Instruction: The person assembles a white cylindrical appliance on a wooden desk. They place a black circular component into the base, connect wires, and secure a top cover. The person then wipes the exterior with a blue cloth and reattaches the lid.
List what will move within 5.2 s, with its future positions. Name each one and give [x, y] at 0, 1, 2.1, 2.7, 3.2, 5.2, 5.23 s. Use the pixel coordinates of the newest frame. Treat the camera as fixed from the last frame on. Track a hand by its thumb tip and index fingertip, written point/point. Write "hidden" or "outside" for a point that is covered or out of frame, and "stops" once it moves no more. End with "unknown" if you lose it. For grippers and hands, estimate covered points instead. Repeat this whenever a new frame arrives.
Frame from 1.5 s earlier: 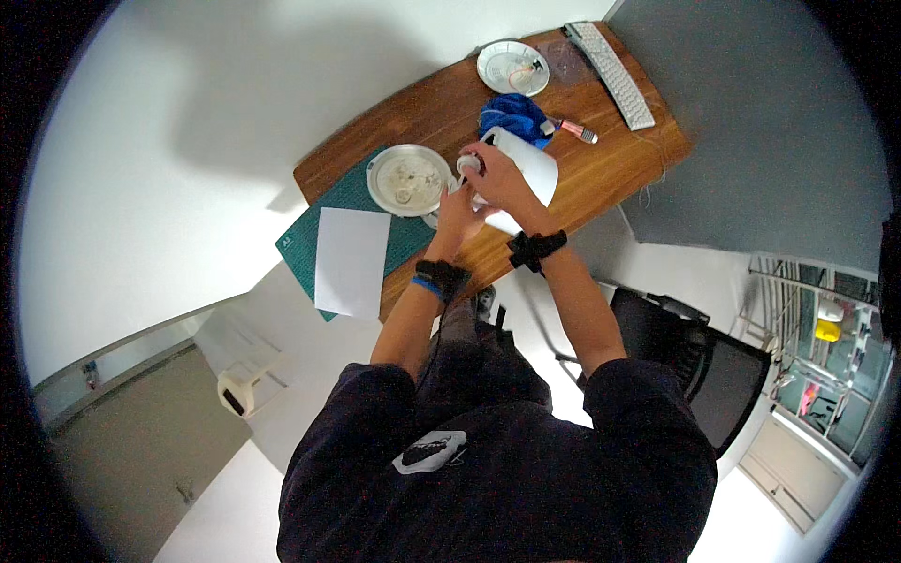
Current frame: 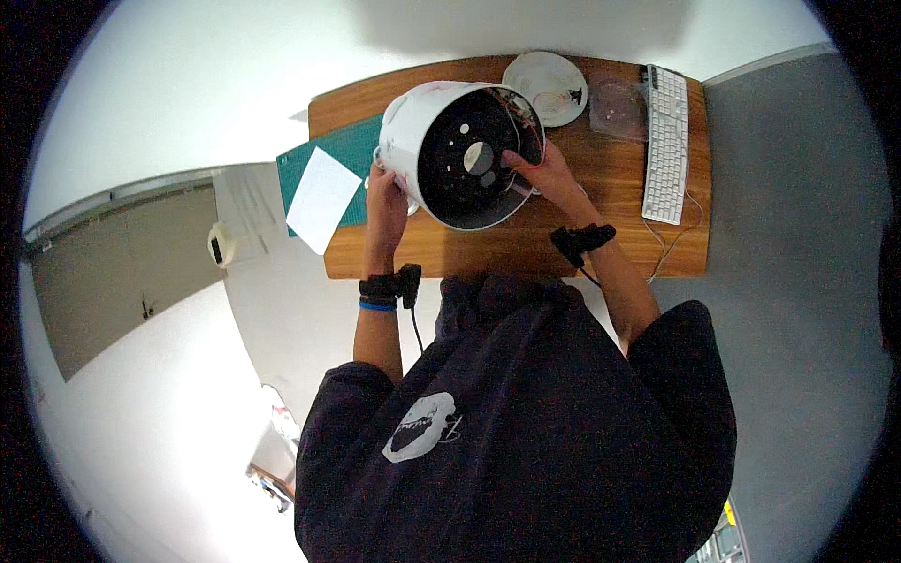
white rice cooker: [459, 152] [466, 175] [429, 172] [419, 167] [419, 174] [456, 171] [457, 172]
left hand: [397, 170]/[396, 148] [407, 156]/[403, 153] [401, 159]/[384, 154] [434, 158]/[409, 141] [452, 188]/[417, 145] [408, 159]/[408, 138] [410, 159]/[410, 137]
right hand: [502, 156]/[508, 131] [511, 164]/[506, 136] [471, 158]/[462, 140] [473, 159]/[479, 169] [464, 167]/[469, 184] [564, 174]/[569, 164] [565, 179]/[570, 169]

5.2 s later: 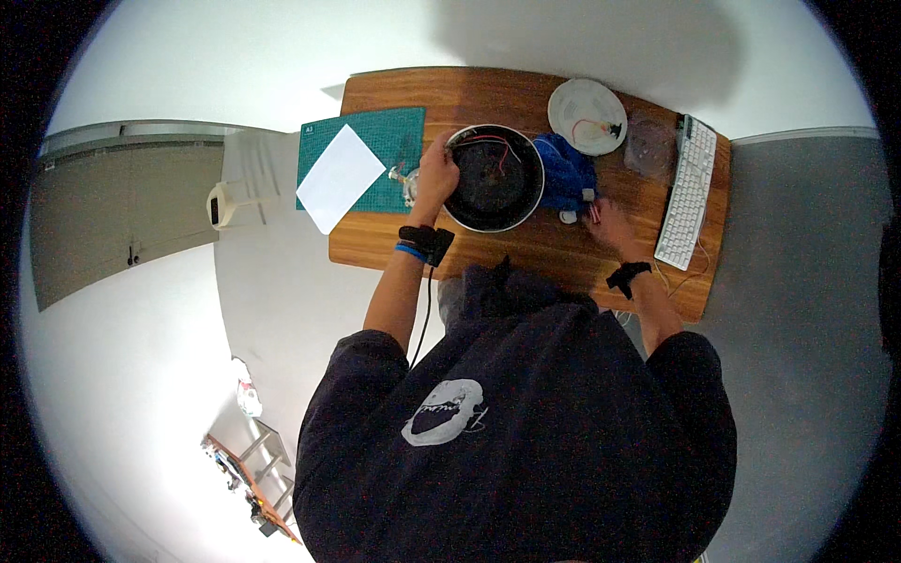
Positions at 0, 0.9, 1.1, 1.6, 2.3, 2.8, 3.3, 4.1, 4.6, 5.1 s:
white rice cooker: [493, 177] [474, 163] [478, 164] [474, 163] [478, 169] [485, 167] [485, 171] [501, 177] stops
stars-and-stripes screwdriver: [594, 213] [506, 155] [476, 154] [464, 149] [471, 156] [479, 160] [501, 149] [480, 147] [467, 148] [458, 150]
left hand: [448, 154]/[454, 132] [428, 156]/[428, 132] [430, 158]/[430, 128] [428, 162]/[428, 132] [433, 154]/[431, 140] [437, 147]/[442, 127] [446, 143]/[443, 133] [458, 148]/[456, 137] [459, 148]/[458, 138] [463, 149]/[463, 137]
right hand: [590, 207]/[597, 198] [507, 161]/[508, 145] [473, 156]/[479, 148] [461, 149]/[467, 145] [470, 162]/[478, 151] [478, 164]/[491, 159] [504, 161]/[514, 152] [484, 148]/[497, 137] [473, 149]/[486, 135] [470, 149]/[489, 137]

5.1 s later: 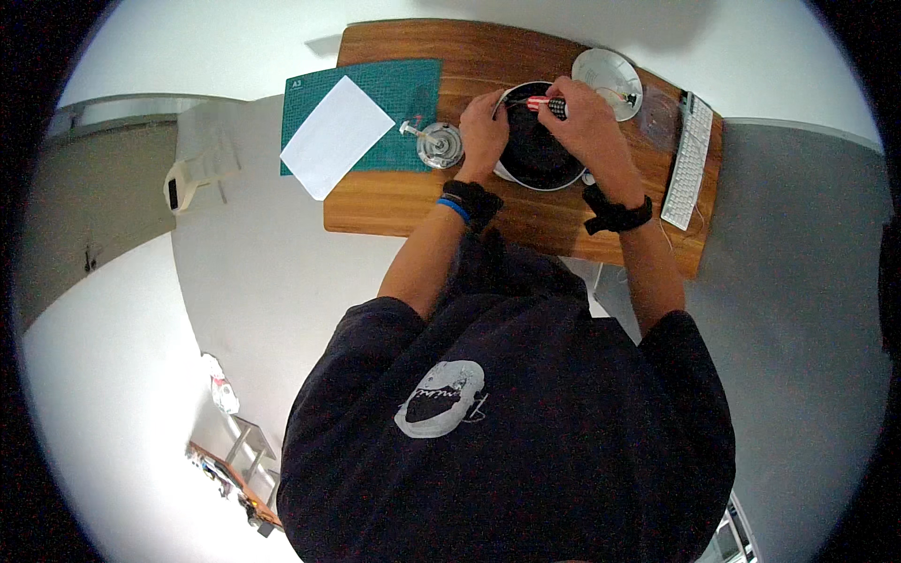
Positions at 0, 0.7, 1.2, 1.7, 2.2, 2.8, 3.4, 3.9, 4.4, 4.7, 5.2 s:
white rice cooker: [539, 137] [535, 139] [533, 141] [538, 142] [534, 141] [533, 137] [530, 136] [529, 139] [527, 134] [527, 136] [522, 130]
stars-and-stripes screwdriver: [541, 104] [519, 96] [515, 96] [511, 94] [523, 95] [535, 97] [522, 94] stops
right hand: [538, 105]/[555, 96] [520, 95]/[534, 81] [521, 100]/[522, 76] [519, 98]/[520, 72] [526, 96]/[532, 76] [543, 103]/[550, 79] [522, 95]/[527, 76] [532, 88]/[535, 64] [533, 100]/[534, 75] [537, 102]/[539, 73] [526, 98]/[539, 75]

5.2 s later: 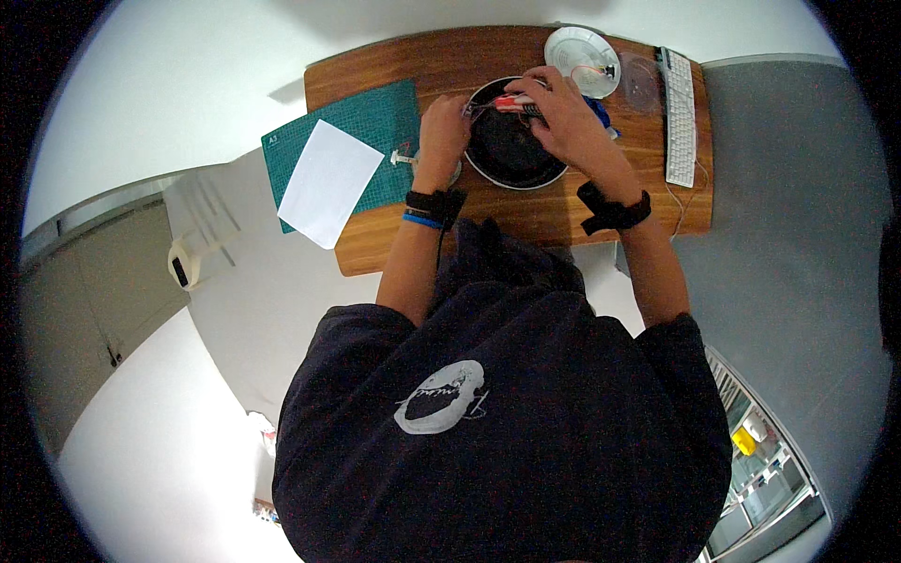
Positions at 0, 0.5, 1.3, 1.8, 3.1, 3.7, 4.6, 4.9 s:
white rice cooker: [515, 134] [513, 131] [503, 135] stops
stars-and-stripes screwdriver: [511, 104] [506, 113] [510, 123] [531, 141] [563, 131] [565, 122] [526, 132] [525, 134]
left hand: [471, 111]/[471, 100] [469, 114]/[468, 104] [457, 116]/[455, 112] [424, 114]/[426, 104] [575, 104]/[567, 114] [576, 93]/[567, 107] [528, 99]/[523, 118] [528, 100]/[521, 119]
right hand: [517, 108]/[523, 79] [506, 125]/[517, 90] [528, 141]/[524, 132] [542, 153]/[541, 141] [580, 116]/[569, 110] [625, 80]/[617, 83] [599, 121]/[601, 115] [591, 121]/[593, 118]

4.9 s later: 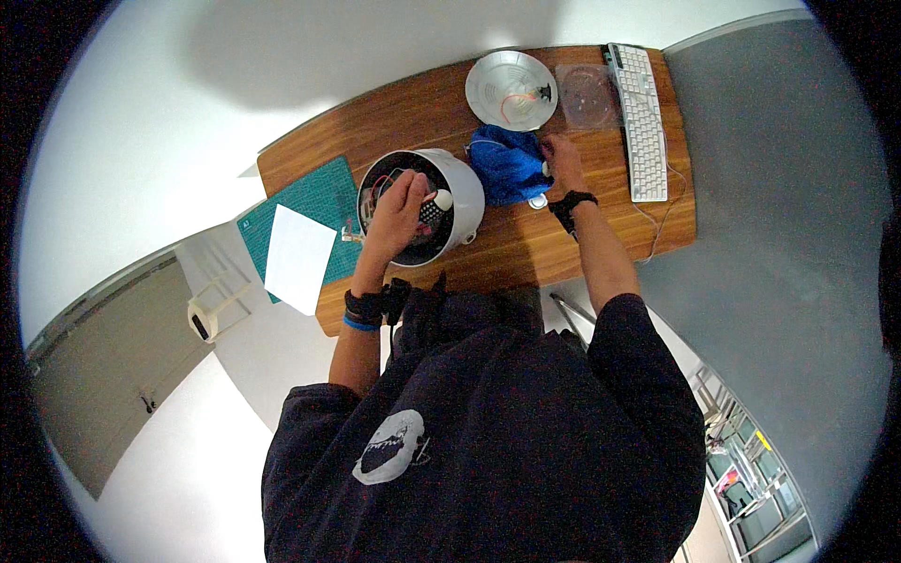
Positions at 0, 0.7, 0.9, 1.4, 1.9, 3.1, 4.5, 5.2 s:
stars-and-stripes screwdriver: [428, 213] [439, 204] [436, 206] [431, 212] [435, 207] [452, 204] [396, 216] [412, 202]
blue cloth: [508, 165] [501, 188] stops
left hand: [422, 177]/[424, 194] [435, 171]/[436, 184] [431, 172]/[429, 187] [423, 178]/[422, 191] [432, 174]/[431, 186] [450, 214]/[439, 194] [372, 198]/[367, 176] [378, 207]/[374, 184]
right hand: [540, 146]/[543, 142] [537, 146]/[542, 141] [537, 144]/[543, 141] [542, 142]/[549, 140] [590, 174]/[596, 174] [448, 208]/[453, 198] [415, 227]/[411, 201] [418, 198]/[445, 178]

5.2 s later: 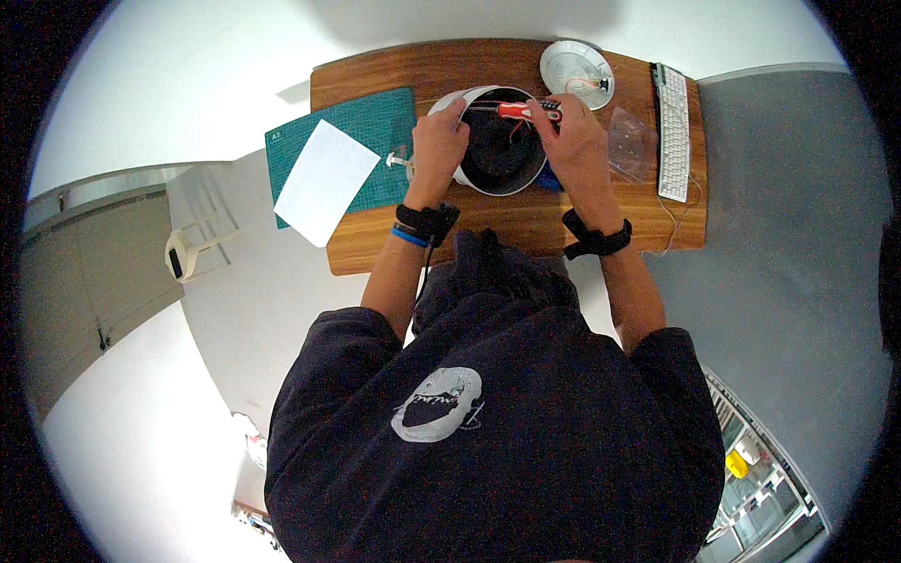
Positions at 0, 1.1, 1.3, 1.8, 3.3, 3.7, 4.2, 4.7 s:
stars-and-stripes screwdriver: [521, 111] [507, 112] [502, 112] [507, 114] [501, 118] [502, 125] [505, 121] [509, 122]
right hand: [533, 106]/[555, 101] [519, 134]/[519, 110] [515, 133]/[506, 111] [516, 120]/[504, 95] [513, 126]/[513, 89] [504, 139]/[513, 109] [525, 137]/[513, 106] [520, 136]/[522, 112]

